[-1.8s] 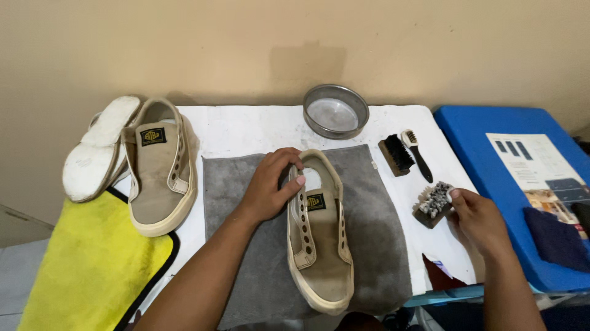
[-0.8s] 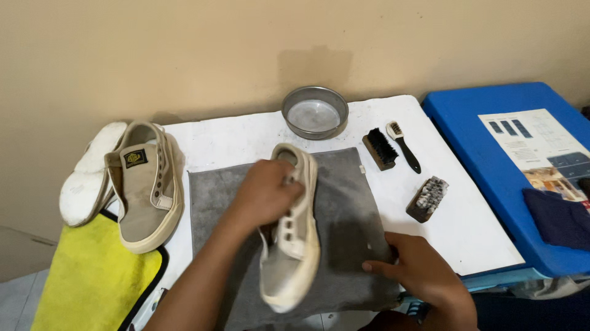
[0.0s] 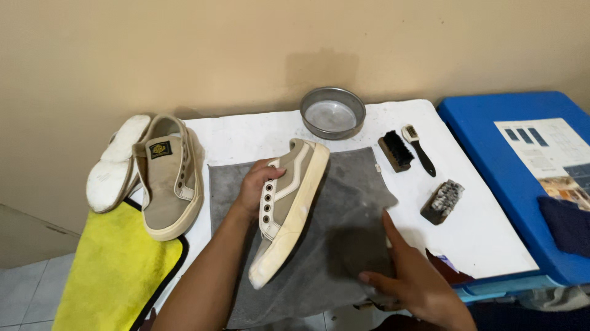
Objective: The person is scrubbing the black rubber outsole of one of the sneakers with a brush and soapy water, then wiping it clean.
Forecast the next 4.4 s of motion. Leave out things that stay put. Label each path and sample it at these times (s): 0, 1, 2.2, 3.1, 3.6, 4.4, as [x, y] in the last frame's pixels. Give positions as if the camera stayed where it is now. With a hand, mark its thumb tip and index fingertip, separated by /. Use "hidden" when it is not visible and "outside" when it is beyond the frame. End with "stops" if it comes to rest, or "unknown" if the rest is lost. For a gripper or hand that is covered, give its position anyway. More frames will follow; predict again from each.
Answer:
beige laceless sneaker: [289, 211] [289, 216] [296, 218] [296, 218] [295, 218] [282, 240]
gray microfiber cloth: [309, 235] [297, 236] [310, 227] [312, 230] [311, 237] [304, 225]
left hand: [283, 173]/[292, 171] [282, 175]/[301, 169] [293, 180]/[305, 176] [294, 178]/[303, 176] [294, 183]/[303, 181] [296, 202]/[299, 207]
right hand: [362, 269]/[386, 208] [342, 233]/[347, 196] [355, 231]/[362, 205] [358, 275]/[352, 257] [338, 229]/[340, 201] [334, 210]/[337, 184]

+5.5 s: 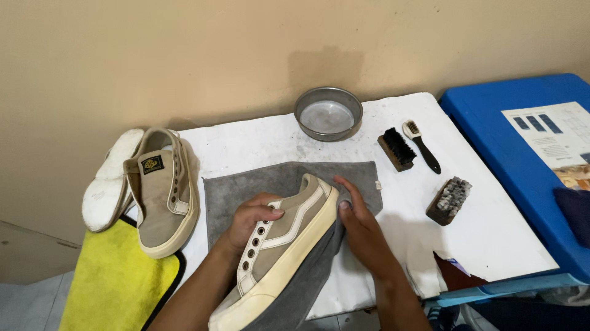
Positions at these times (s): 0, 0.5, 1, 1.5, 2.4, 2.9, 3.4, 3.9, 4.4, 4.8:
beige laceless sneaker: [277, 252] [282, 251] [283, 251] [281, 252] [285, 250] [288, 237] [287, 234] [284, 223] [289, 221] [290, 220]
gray microfiber cloth: [304, 239] [306, 238] [307, 239] [308, 238] [311, 238] [318, 242] [313, 239] [333, 250] [340, 248] [342, 248]
left hand: [278, 214]/[286, 214] [288, 212]/[292, 217] [293, 214]/[298, 210] [286, 212]/[291, 212] [284, 216]/[294, 217] [279, 185]/[283, 195] [287, 185]/[275, 204] [273, 173]/[266, 186] [276, 208]/[275, 183] [286, 200]/[273, 180]
right hand: [344, 202]/[336, 179] [342, 207]/[346, 186] [339, 208]/[343, 187] [359, 205]/[355, 188] [376, 199]/[368, 195] [364, 270]/[345, 232] [338, 293]/[321, 279] [418, 257]/[402, 241] [424, 261]/[407, 231] [414, 256]/[400, 229]

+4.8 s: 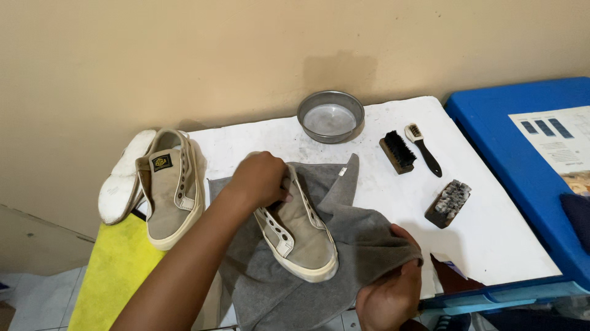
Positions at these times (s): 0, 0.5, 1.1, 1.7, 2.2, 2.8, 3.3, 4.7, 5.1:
beige laceless sneaker: [291, 219] [289, 218] [285, 219] [288, 218] [293, 220] [295, 220] [296, 214] [285, 241] [286, 242]
gray microfiber cloth: [339, 246] [338, 246] [307, 244] [296, 251] [305, 263] [299, 262] [302, 254] stops
left hand: [288, 199]/[276, 180] [275, 240]/[297, 216] [281, 237]/[290, 224] [272, 236]/[281, 227] [283, 226]/[287, 217] [301, 225]/[304, 213] [305, 213]/[304, 206] [310, 227]/[310, 213] [312, 228]/[308, 220]
right hand: [410, 257]/[397, 230] [415, 255]/[403, 229] [318, 264]/[326, 216] [388, 287]/[366, 236] [415, 262]/[403, 253] [369, 229]/[370, 225] [402, 232]/[410, 213] [352, 231]/[378, 211] [366, 223]/[369, 211]

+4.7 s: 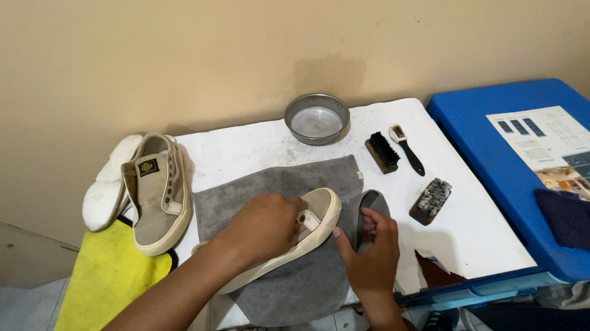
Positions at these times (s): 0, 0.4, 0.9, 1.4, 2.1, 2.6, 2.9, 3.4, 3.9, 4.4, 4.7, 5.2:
beige laceless sneaker: [275, 242] [276, 242] [271, 242] [274, 242] [271, 242] [272, 241] [271, 241] [258, 231] [273, 234] [263, 232] [272, 226] [273, 227]
gray microfiber cloth: [290, 257] [291, 258] [288, 258] [288, 259] [289, 257] [290, 259] [295, 246] [298, 244] stops
left hand: [299, 226]/[299, 214] [301, 228]/[297, 220] [303, 231]/[297, 225] [300, 228]/[297, 221] [298, 226]/[295, 219] [299, 224]/[290, 220] [297, 221]/[289, 216] [274, 184]/[260, 187] [289, 188]/[276, 196] [275, 183]/[261, 194] [280, 178]/[267, 186] [279, 178]/[267, 188]
right hand: [340, 229]/[365, 210] [353, 222]/[357, 209] [343, 228]/[332, 211] [343, 251]/[336, 237] [329, 262]/[321, 245] [320, 255]/[332, 226] [297, 276]/[305, 246] [350, 268]/[357, 241] [308, 249]/[323, 206] [324, 252]/[335, 213] [306, 252]/[309, 209] [324, 274]/[314, 244]

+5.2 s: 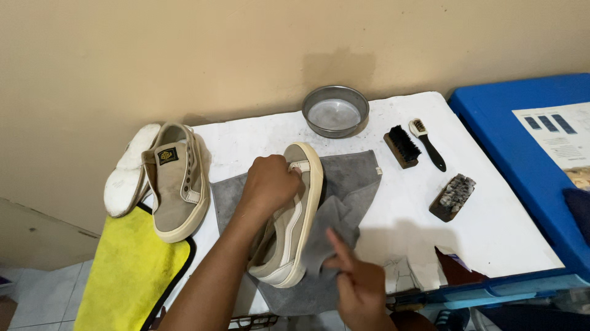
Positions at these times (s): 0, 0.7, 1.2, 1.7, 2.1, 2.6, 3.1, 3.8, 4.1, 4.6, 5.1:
beige laceless sneaker: [289, 218] [289, 216] [288, 215] [296, 218] [294, 209] [297, 201] [296, 198] [295, 193] [297, 186] [295, 185] [295, 203]
gray microfiber cloth: [313, 232] [315, 230] [311, 231] [325, 234] [320, 233] [321, 238] [317, 237] [315, 236] [310, 239] [312, 237] [322, 242]
left hand: [296, 169]/[283, 180] [293, 167]/[280, 177] [293, 168]/[282, 178] [298, 171]/[292, 174] [342, 263]/[295, 258] [312, 197]/[292, 224] [314, 180]/[301, 212] [304, 174]/[288, 198] [299, 162]/[299, 182] [300, 158]/[304, 181] [312, 195]/[298, 212]
right hand: [342, 266]/[333, 236] [327, 280]/[318, 254] [314, 293]/[301, 273] [357, 271]/[412, 234] [346, 253]/[361, 236] [363, 249]/[370, 271] [332, 264]/[339, 285] [338, 261]/[341, 280] [320, 278]/[319, 289] [284, 313]/[298, 286] [304, 323]/[312, 318]

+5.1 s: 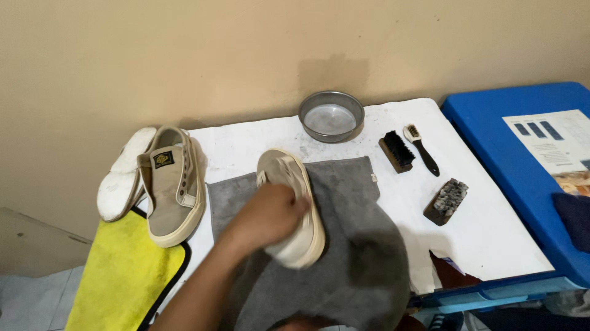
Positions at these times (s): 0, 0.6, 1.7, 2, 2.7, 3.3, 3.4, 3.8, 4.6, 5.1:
beige laceless sneaker: [290, 208] [292, 224] [317, 217] [313, 217] [296, 221] [294, 220] [292, 220] [295, 221] [303, 225] [305, 226]
left hand: [307, 200]/[293, 217] [278, 168]/[283, 181] [262, 163]/[266, 161] [264, 166]/[269, 165] [258, 155]/[270, 159] [260, 163]/[263, 151] [260, 163]/[263, 147] [260, 165]/[268, 147] [260, 164]/[272, 149] [261, 165]/[271, 151]
right hand: [299, 329]/[307, 324] [356, 229]/[356, 221] [345, 238]/[342, 241] [340, 234]/[338, 238] [319, 236]/[325, 230] [324, 224]/[318, 213] [327, 212]/[322, 203] [338, 199]/[333, 193] [345, 191]/[343, 186] [346, 196]/[348, 183]

